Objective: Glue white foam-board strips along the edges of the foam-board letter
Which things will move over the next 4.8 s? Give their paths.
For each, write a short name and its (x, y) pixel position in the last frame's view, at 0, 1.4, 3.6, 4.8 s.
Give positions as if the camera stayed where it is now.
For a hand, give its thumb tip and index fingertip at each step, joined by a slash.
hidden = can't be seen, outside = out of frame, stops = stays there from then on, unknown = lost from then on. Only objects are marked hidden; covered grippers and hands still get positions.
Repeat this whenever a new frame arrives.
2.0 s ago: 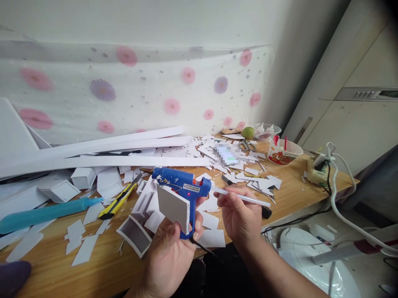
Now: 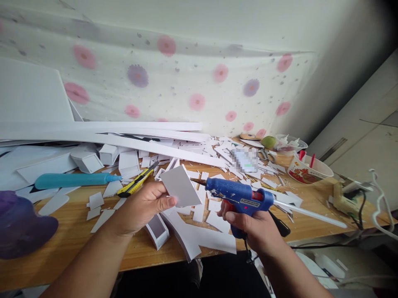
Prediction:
blue hot glue gun: (241, 199) (241, 210) (323, 207) (255, 187)
small rectangular white foam-board piece: (181, 186) (169, 180) (184, 179) (186, 211)
left hand: (179, 198)/(188, 191) (167, 192)/(175, 186) (172, 180)/(170, 179) (183, 201)/(181, 209)
right hand: (224, 213)/(226, 214) (225, 224)/(223, 225) (305, 204)/(303, 195) (197, 225)/(192, 216)

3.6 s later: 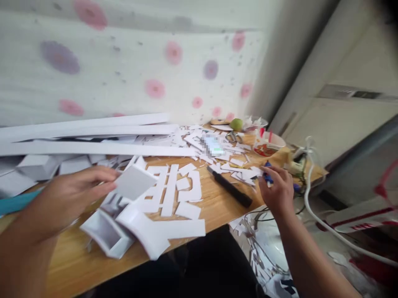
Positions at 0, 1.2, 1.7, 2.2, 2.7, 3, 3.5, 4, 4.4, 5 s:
small rectangular white foam-board piece: (135, 181) (142, 215) (142, 215) (142, 213) (142, 212) (140, 212) stops
left hand: (116, 186)/(114, 185) (139, 205)/(138, 214) (134, 205)/(127, 217) (134, 202)/(129, 214) (136, 201)/(129, 212) (130, 196)/(124, 205) (128, 199)/(121, 208) stops
right hand: (260, 177)/(259, 169) (156, 227)/(147, 219) (152, 226)/(147, 230) (154, 221)/(147, 227) (155, 220)/(146, 226) (154, 220)/(147, 224) (156, 219)/(147, 222) (157, 221)/(147, 223) (153, 224)/(147, 222) (152, 225)/(145, 222)

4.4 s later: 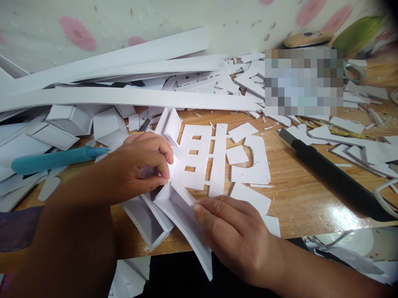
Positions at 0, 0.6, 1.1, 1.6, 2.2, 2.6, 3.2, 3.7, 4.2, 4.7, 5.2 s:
small rectangular white foam-board piece: (183, 197) (183, 199) (190, 204) (190, 203) (189, 202) (189, 203) (191, 204) (192, 206) (193, 209) (192, 207) (193, 205)
black utility knife: (336, 177) (336, 177) (336, 177) (336, 177) (336, 177) (336, 177) (325, 161) (299, 187) (231, 172) (226, 174) (227, 175)
left hand: (166, 174)/(162, 183) (165, 175)/(161, 183) (175, 183)/(170, 191) (174, 182)/(170, 190) (177, 183)/(169, 192) (177, 182)/(163, 197) unknown
right hand: (207, 223)/(195, 214) (204, 223)/(193, 214) (209, 226)/(203, 218) (206, 214)/(209, 222) (207, 212)/(211, 226) (206, 221)/(208, 227) (321, 170)/(326, 152) (301, 192)/(271, 170) (213, 190)/(234, 167) (213, 191)/(230, 168) (215, 187)/(232, 169)

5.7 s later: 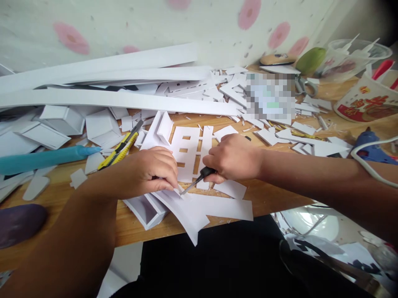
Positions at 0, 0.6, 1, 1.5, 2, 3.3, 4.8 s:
black utility knife: (211, 168) (213, 169) (215, 169) (215, 169) (222, 176) (212, 170) (219, 174)
right hand: (201, 181)/(214, 165) (204, 180)/(213, 166) (205, 179)/(214, 167) (209, 178)/(216, 168) (219, 191)/(223, 169) (200, 183)/(211, 166) (212, 186)/(220, 169)

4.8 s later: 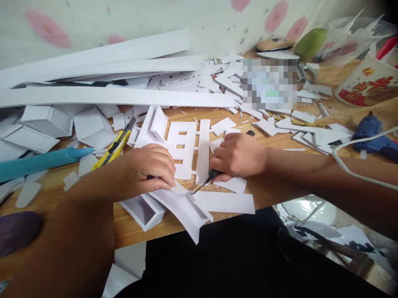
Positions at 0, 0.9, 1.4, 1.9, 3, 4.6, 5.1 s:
small rectangular white foam-board piece: (181, 190) (181, 191) (179, 189) (180, 189) (171, 183) stops
black utility knife: (218, 169) (210, 164) (210, 167) (213, 168) (299, 155) (271, 144) (294, 155)
left hand: (173, 183)/(171, 191) (173, 184)/(172, 191) (172, 184)/(171, 192) (172, 185)/(171, 192) (166, 174)/(173, 171) (84, 197)/(80, 180) (121, 219)/(126, 199)
right hand: (211, 182)/(219, 164) (199, 178)/(210, 159) (202, 178)/(213, 164) (206, 179)/(215, 166) (288, 161)/(290, 157) (276, 155)/(278, 139) unknown

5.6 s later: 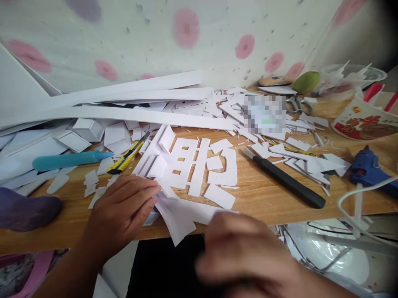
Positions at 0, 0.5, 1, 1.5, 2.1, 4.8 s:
blue hot glue gun: (371, 173) hidden hidden hidden hidden (374, 165)
left hand: (151, 199)/(164, 188) (150, 200)/(163, 187) (150, 199)/(162, 187) (150, 198)/(162, 187) (150, 197)/(162, 187) (161, 209)/(163, 189)
right hand: (201, 234)/(191, 240) (180, 200)/(181, 206) (180, 200)/(180, 207) (183, 201)/(183, 206) (181, 199)/(183, 205) (343, 174)/(339, 165)

